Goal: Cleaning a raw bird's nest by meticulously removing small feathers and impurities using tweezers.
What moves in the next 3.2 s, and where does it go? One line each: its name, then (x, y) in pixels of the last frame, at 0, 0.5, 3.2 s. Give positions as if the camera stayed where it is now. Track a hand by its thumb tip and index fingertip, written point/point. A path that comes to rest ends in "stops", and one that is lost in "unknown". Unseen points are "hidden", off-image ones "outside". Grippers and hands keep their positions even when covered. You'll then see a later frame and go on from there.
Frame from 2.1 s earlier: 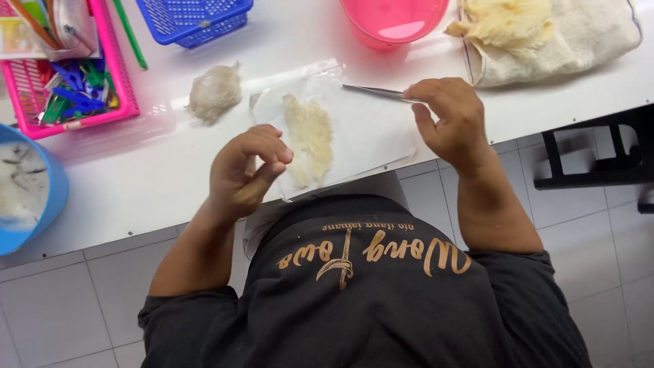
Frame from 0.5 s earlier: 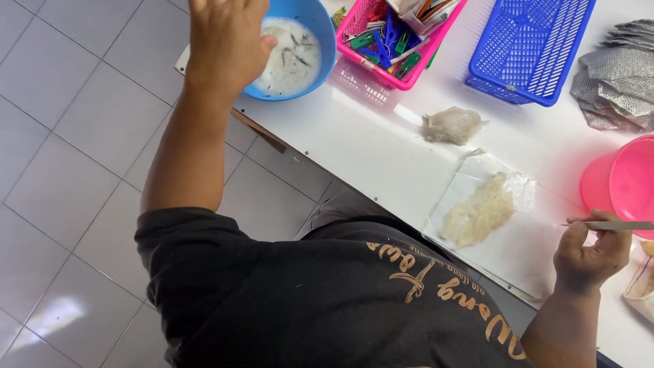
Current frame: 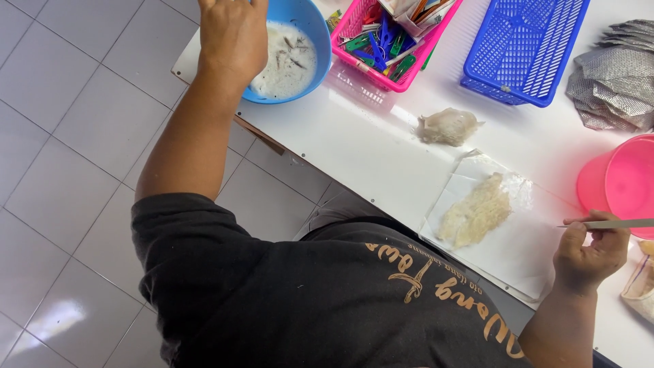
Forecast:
wet white bird's nest piece: (272, 63) (263, 53) hidden
left hand: (239, 36)/outside (227, 27)/outside unknown

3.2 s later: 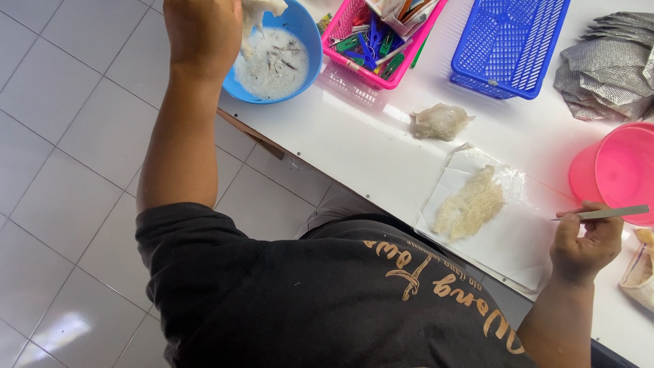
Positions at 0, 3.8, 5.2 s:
wet white bird's nest piece: hidden (239, 7) (252, 20)

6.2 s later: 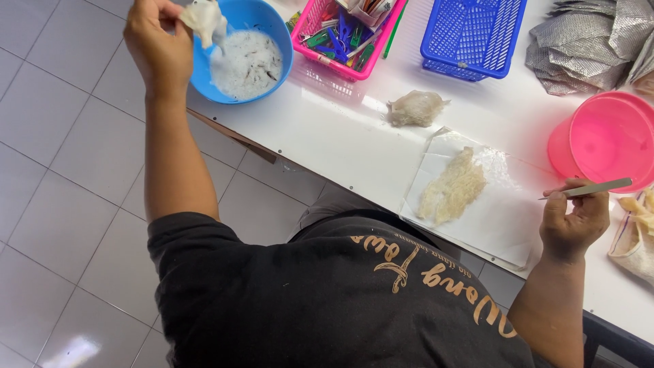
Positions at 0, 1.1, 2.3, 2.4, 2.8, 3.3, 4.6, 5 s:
metal tweezers: (589, 189) (585, 187) (362, 83) (366, 77) (391, 107) (511, 169) (578, 224) (578, 224)
wet white bird's nest piece: (204, 21) (238, 15) (245, 12) (246, 14) (239, 16) outside (242, 20) (241, 22)
pink basket of clips and tools: (347, 26) (347, 26) (365, 5) (369, 1) (369, 10) stops
left hand: (177, 21)/(178, 15) (219, 9)/(215, 6) (225, 8)/(222, 3) (225, 10)/(224, 5) (218, 9)/(217, 3) outside (215, 14)/(212, 2) (218, 10)/outside
right hand: (562, 195)/(567, 187) (560, 192)/(564, 185) (362, 64)/(382, 68) (367, 64)/(385, 61) (396, 88)/(401, 77) (509, 143)/(512, 140) (577, 207)/(572, 206) (576, 206)/(571, 205)

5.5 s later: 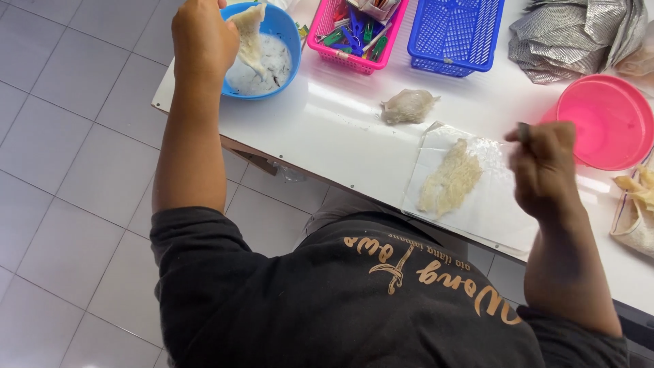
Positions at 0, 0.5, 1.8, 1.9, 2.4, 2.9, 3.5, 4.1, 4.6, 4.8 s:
metal tweezers: (524, 135) (289, 33) (282, 35) (277, 30) (282, 35) (288, 35) (289, 36) (294, 30) (292, 38) (291, 38)
wet white bird's nest piece: (248, 37) (262, 41) (259, 39) (260, 41) (263, 39) (270, 32) (271, 34) (275, 36) stops
left hand: (229, 26)/(222, 10) (240, 31)/(237, 8) (230, 24)/(233, 6) (227, 26)/(237, 9) (232, 24)/(237, 7) (238, 27)/(244, 8) (257, 30)/(247, 29) (255, 28)/(254, 30) (249, 25)/(255, 31) (266, 22)/(258, 30)
right hand: (519, 151)/(508, 144) (288, 37)/(282, 33) (279, 35)/(271, 35) (273, 30)/(267, 29) (276, 32)/(270, 31) (279, 28)/(276, 30) (282, 28)/(277, 31) (290, 25)/(281, 31) (285, 26)/(278, 32) (281, 22)/(280, 35)

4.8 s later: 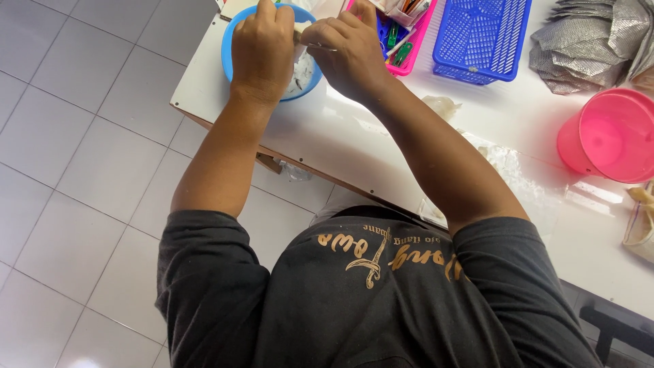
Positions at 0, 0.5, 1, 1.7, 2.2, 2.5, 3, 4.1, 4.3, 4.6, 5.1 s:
metal tweezers: (319, 45) (318, 47) (327, 35) (323, 60) (324, 56) (326, 55) (329, 58) (326, 56) (330, 51) (333, 48) (329, 52)
left hand: (288, 25)/(281, 34) (268, 34)/(277, 34) (305, 33)/(286, 32) (285, 35)/(288, 32) (280, 30)/(283, 38) (272, 27)/(281, 34) (274, 28)/(283, 33) (274, 34)/(281, 35) (284, 31)/(285, 33) (298, 36)/(286, 28) (281, 30)/(284, 28)
right hand: (309, 28)/(307, 42) (311, 32)/(305, 38) (320, 29)/(315, 35) (307, 40)/(312, 53) (313, 36)/(314, 52) (314, 35)/(317, 51) (316, 39)/(318, 51) (311, 37)/(309, 43) (317, 31)/(317, 44) (322, 29)/(322, 41) (316, 31)/(314, 41)

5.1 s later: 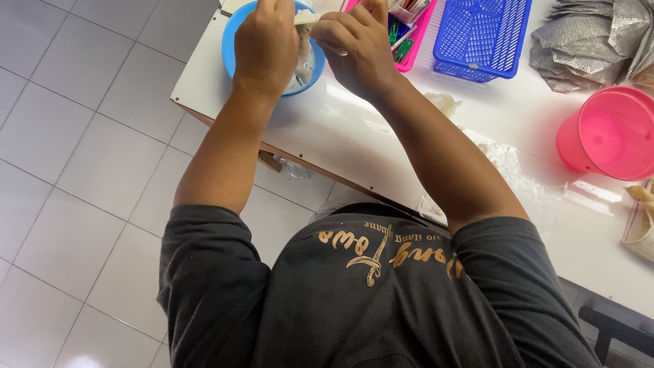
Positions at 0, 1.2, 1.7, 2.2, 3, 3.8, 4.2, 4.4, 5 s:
metal tweezers: (330, 47) (333, 51) (326, 42) (333, 49) (334, 52) (332, 49) (335, 48) (328, 57) (323, 61)
right hand: (317, 25)/(316, 35) (319, 33)/(321, 45) (322, 40)/(320, 39) (330, 41)/(326, 44) (323, 39)/(321, 42) (324, 34)/(319, 39) (326, 35)/(322, 41) (320, 36)/(316, 43) (315, 40)/(311, 47)

